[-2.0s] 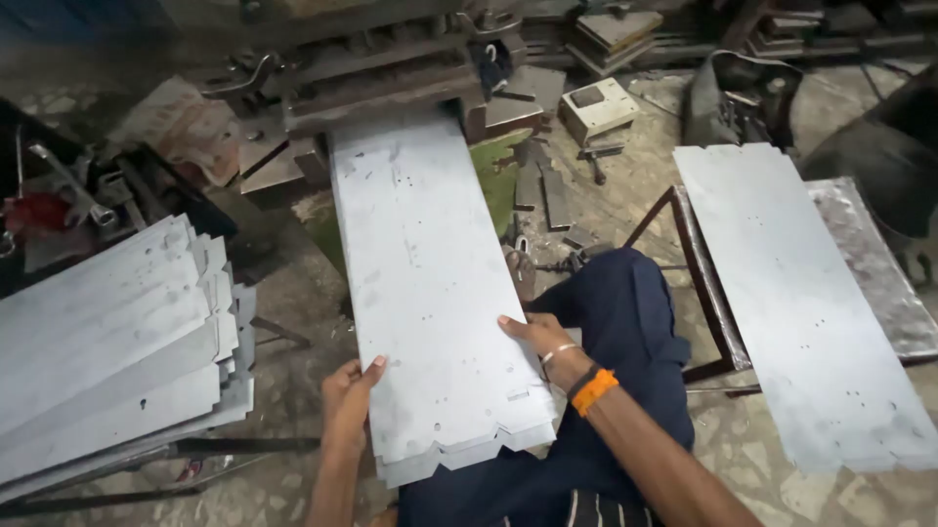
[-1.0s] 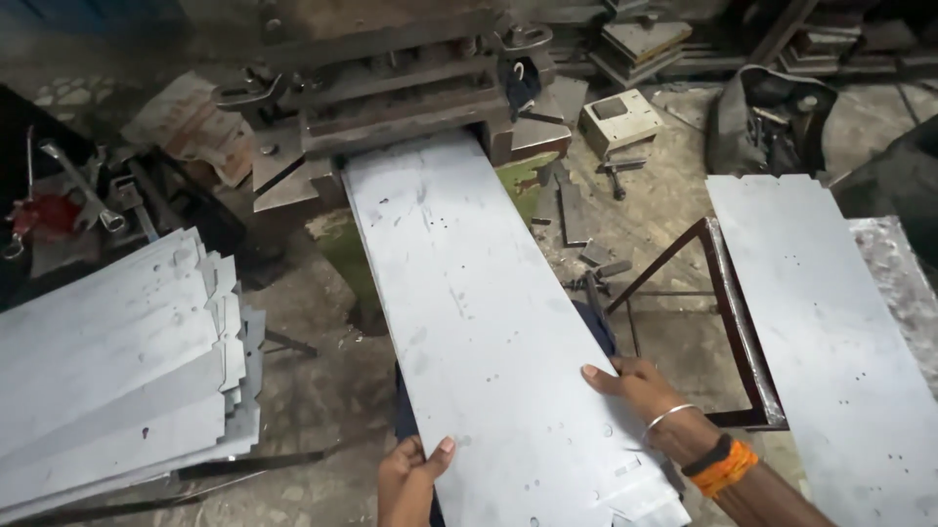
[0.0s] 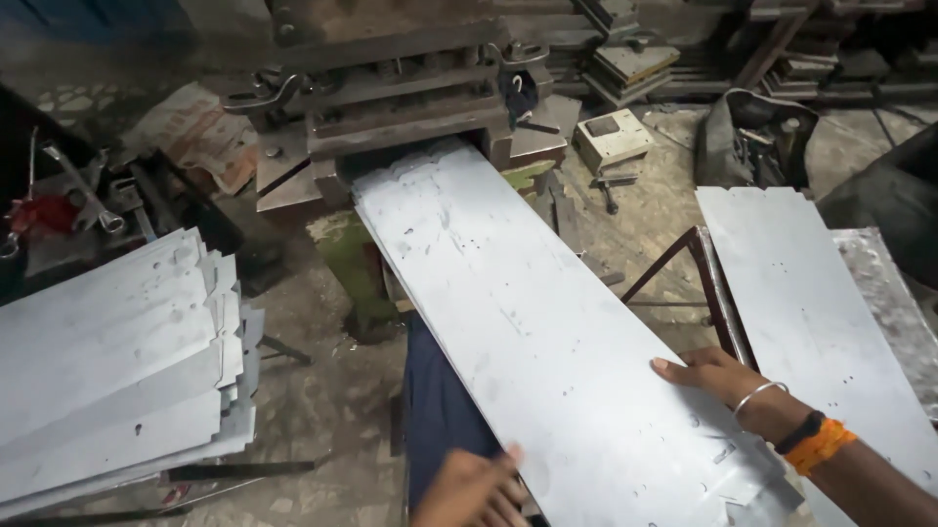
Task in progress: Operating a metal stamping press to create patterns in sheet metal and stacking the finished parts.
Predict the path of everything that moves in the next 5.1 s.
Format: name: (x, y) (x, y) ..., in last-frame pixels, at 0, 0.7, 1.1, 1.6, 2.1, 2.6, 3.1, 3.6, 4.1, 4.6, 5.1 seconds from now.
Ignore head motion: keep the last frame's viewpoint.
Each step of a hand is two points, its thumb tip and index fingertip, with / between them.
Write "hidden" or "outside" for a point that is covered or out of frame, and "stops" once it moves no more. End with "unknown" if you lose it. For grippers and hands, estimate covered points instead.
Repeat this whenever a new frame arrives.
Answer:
bundle of punched metal sheets: (545, 337) (583, 364) (735, 398) (864, 369) (816, 352) (843, 307) stops
single punched metal sheet: (81, 334) (81, 334) (81, 334) (81, 334) (81, 334) (81, 334) (81, 334) (76, 439) (155, 489) (403, 344) (525, 294)
left hand: (517, 450)/(514, 500) (400, 253)/(409, 266) (530, 260)/(538, 267) (761, 235)/(719, 200) (743, 383)/(747, 341) (492, 307)/(488, 282) (171, 313)/(114, 312) (241, 442)/(197, 425) outside (380, 470)/(354, 432) (481, 342)/(470, 314)
right hand: (659, 364)/(684, 363) (709, 390)/(726, 408) (896, 475)/(889, 510) outside (842, 429)/(872, 411) (538, 325)/(536, 315) (346, 375)/(343, 372) (310, 374)/(313, 376) (376, 401)/(359, 393) (482, 332)/(467, 310) (599, 258)/(581, 245)

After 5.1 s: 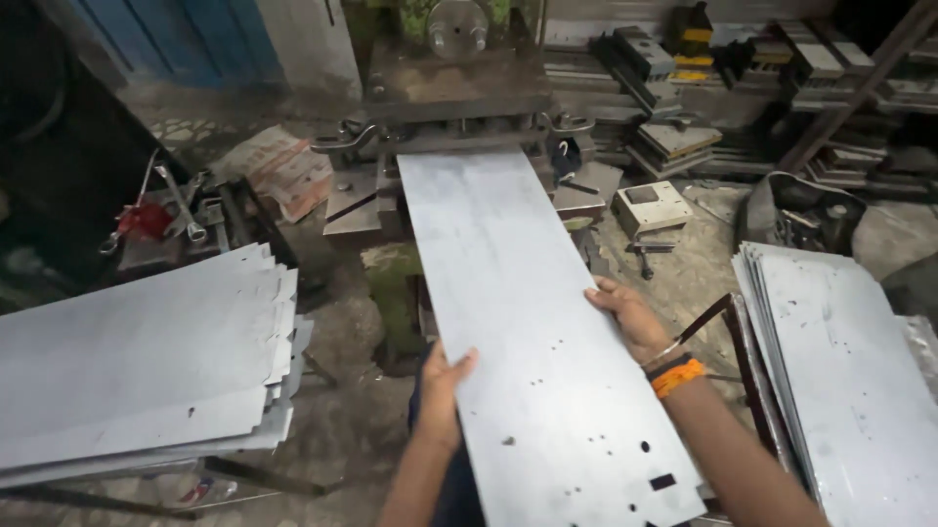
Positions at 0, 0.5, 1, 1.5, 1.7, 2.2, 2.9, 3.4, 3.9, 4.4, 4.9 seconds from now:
single punched metal sheet: (520, 322) (490, 237) (480, 222) stops
left hand: (474, 360)/(468, 335) (436, 243)/(428, 236) (427, 224)/(419, 221) (427, 223)/(419, 222) (427, 225)/(418, 223) (422, 226)/(411, 225) (428, 224)/(418, 223) stops
right hand: (591, 296)/(577, 283) (539, 218)/(541, 202) (527, 203)/(528, 198) (528, 201)/(529, 197) (526, 203)/(529, 199) (529, 205)/(533, 201) (529, 204)/(532, 199) (534, 208)/(537, 203) (530, 204)/(535, 199) stops

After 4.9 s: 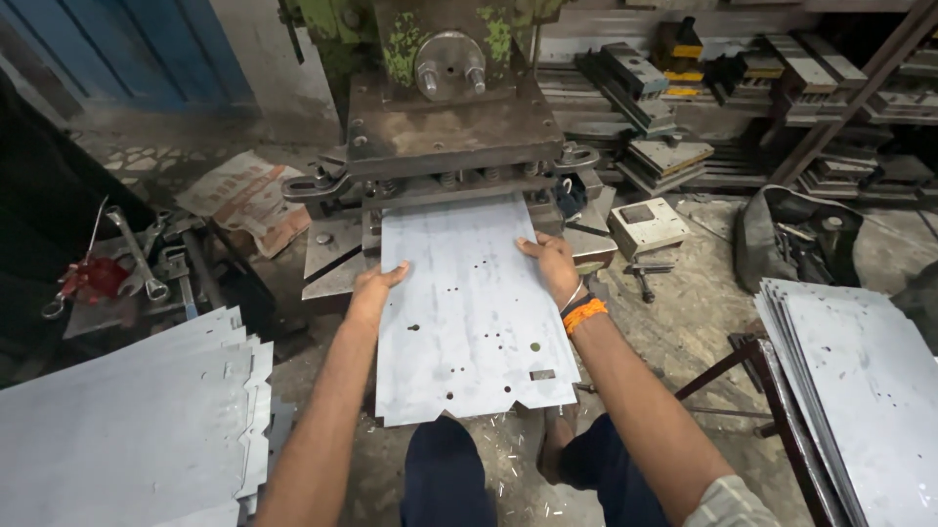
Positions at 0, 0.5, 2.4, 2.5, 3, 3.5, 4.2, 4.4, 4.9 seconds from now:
single punched metal sheet: (462, 266) (477, 353) (463, 394) (464, 404) (428, 433) (381, 489) (358, 484) (363, 471) (397, 378)
left hand: (404, 268)/(393, 263) (420, 349)/(404, 342) outside/(393, 509) outside/(396, 512) outside outside outside outside (344, 507)/(342, 477)
right hand: (511, 242)/(518, 236) (536, 313)/(539, 299) (578, 489)/(573, 448) (576, 489)/(566, 448) (542, 482)/(537, 459) (498, 432)/(471, 419) (454, 478)/(443, 440) (452, 494)/(444, 443) (518, 458)/(517, 412)

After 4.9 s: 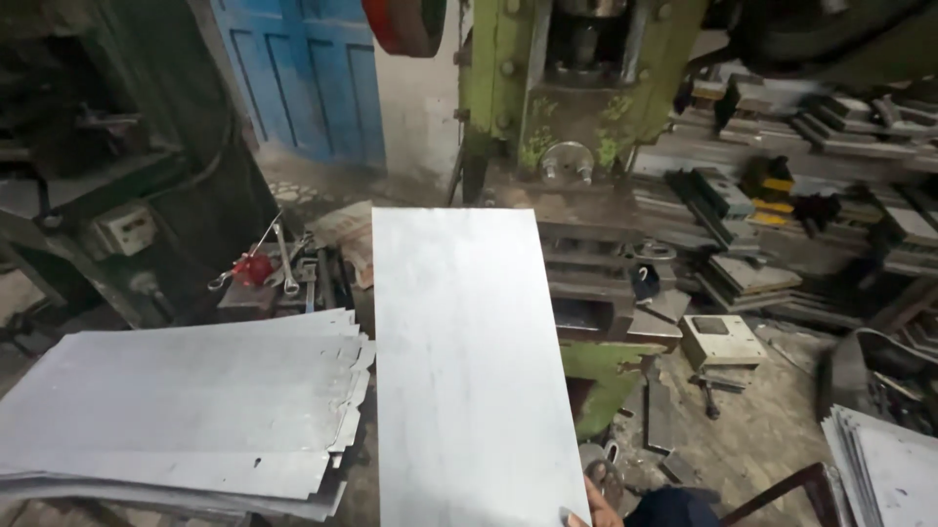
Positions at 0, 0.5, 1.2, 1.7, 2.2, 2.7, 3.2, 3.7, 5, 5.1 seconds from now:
single punched metal sheet: (472, 410) (531, 325) (556, 391) (552, 427) (534, 422) (435, 324) (365, 448) (366, 526) (446, 471) (470, 468)
left hand: (406, 511)/(406, 487) (460, 418)/(458, 402) (442, 345)/(448, 344) (449, 257)/(454, 266) (413, 297)/(428, 306) (342, 383)/(350, 414) (268, 466)/(280, 482) outside (357, 462)/(379, 459) (387, 456)/(409, 452)
right hand: (568, 518)/(573, 475) (607, 396)/(610, 374) (664, 307)/(651, 307) (626, 342)/(624, 355) (612, 338)/(613, 357) (483, 196)/(483, 177) (469, 476)/(463, 450) outside/(447, 518) outside/(536, 526) outside

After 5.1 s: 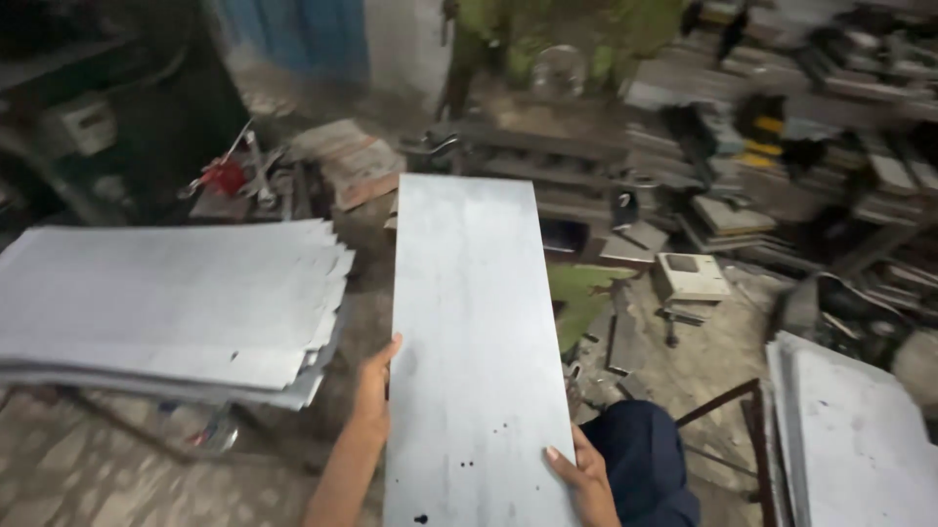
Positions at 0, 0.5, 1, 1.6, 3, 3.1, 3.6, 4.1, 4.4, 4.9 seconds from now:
single punched metal sheet: (473, 363) (544, 343) (517, 376) (535, 348) (511, 379) (509, 371) (548, 347) (538, 261) stops
left hand: (395, 347)/(415, 346) (470, 318)/(483, 328) (462, 204)/(456, 223) (486, 133)/(460, 162) (460, 230)/(451, 252) (460, 229)/(451, 251) (484, 324)/(489, 329) (486, 259)/(475, 256) (495, 254)/(482, 252) (492, 254)/(483, 252)
right hand: (550, 457)/(554, 418) (620, 423)/(615, 391) (592, 504)/(595, 459) (630, 238)/(621, 244) unknown

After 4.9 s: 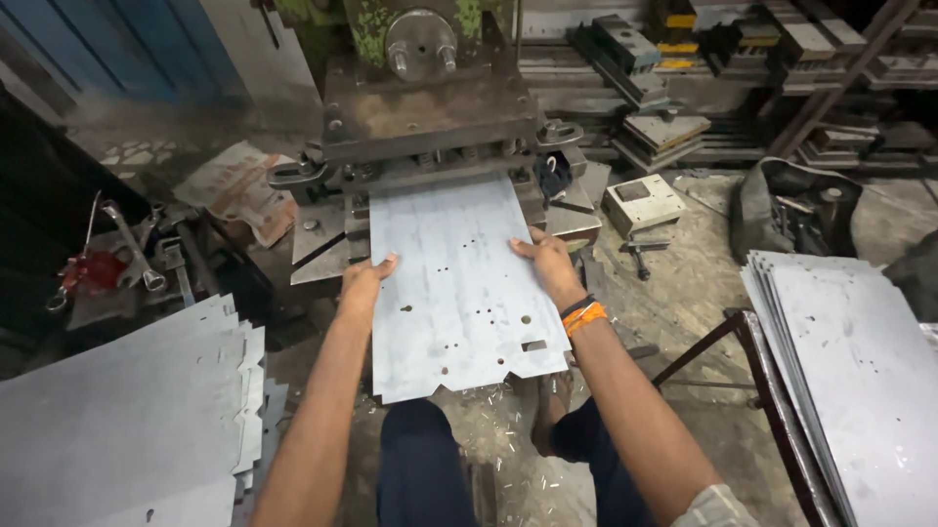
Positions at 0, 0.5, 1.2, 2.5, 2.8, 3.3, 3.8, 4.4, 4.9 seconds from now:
single punched metal sheet: (454, 247) (454, 247) (455, 249) (457, 243) (455, 243) (457, 243) (464, 374) (462, 373) (451, 374)
left hand: (397, 261)/(390, 259) (395, 261)/(386, 259) (395, 264)/(388, 260) (402, 256)/(393, 253) (402, 255)/(393, 252) (398, 255)/(388, 253) (396, 422)/(401, 394) unknown
right hand: (510, 244)/(514, 230) (509, 245)/(514, 229) (513, 246)/(516, 230) (507, 241)/(513, 229) (508, 240)/(515, 228) (512, 238)/(519, 224) (550, 391)/(556, 364) (546, 395)/(553, 355) (539, 397)/(543, 353)

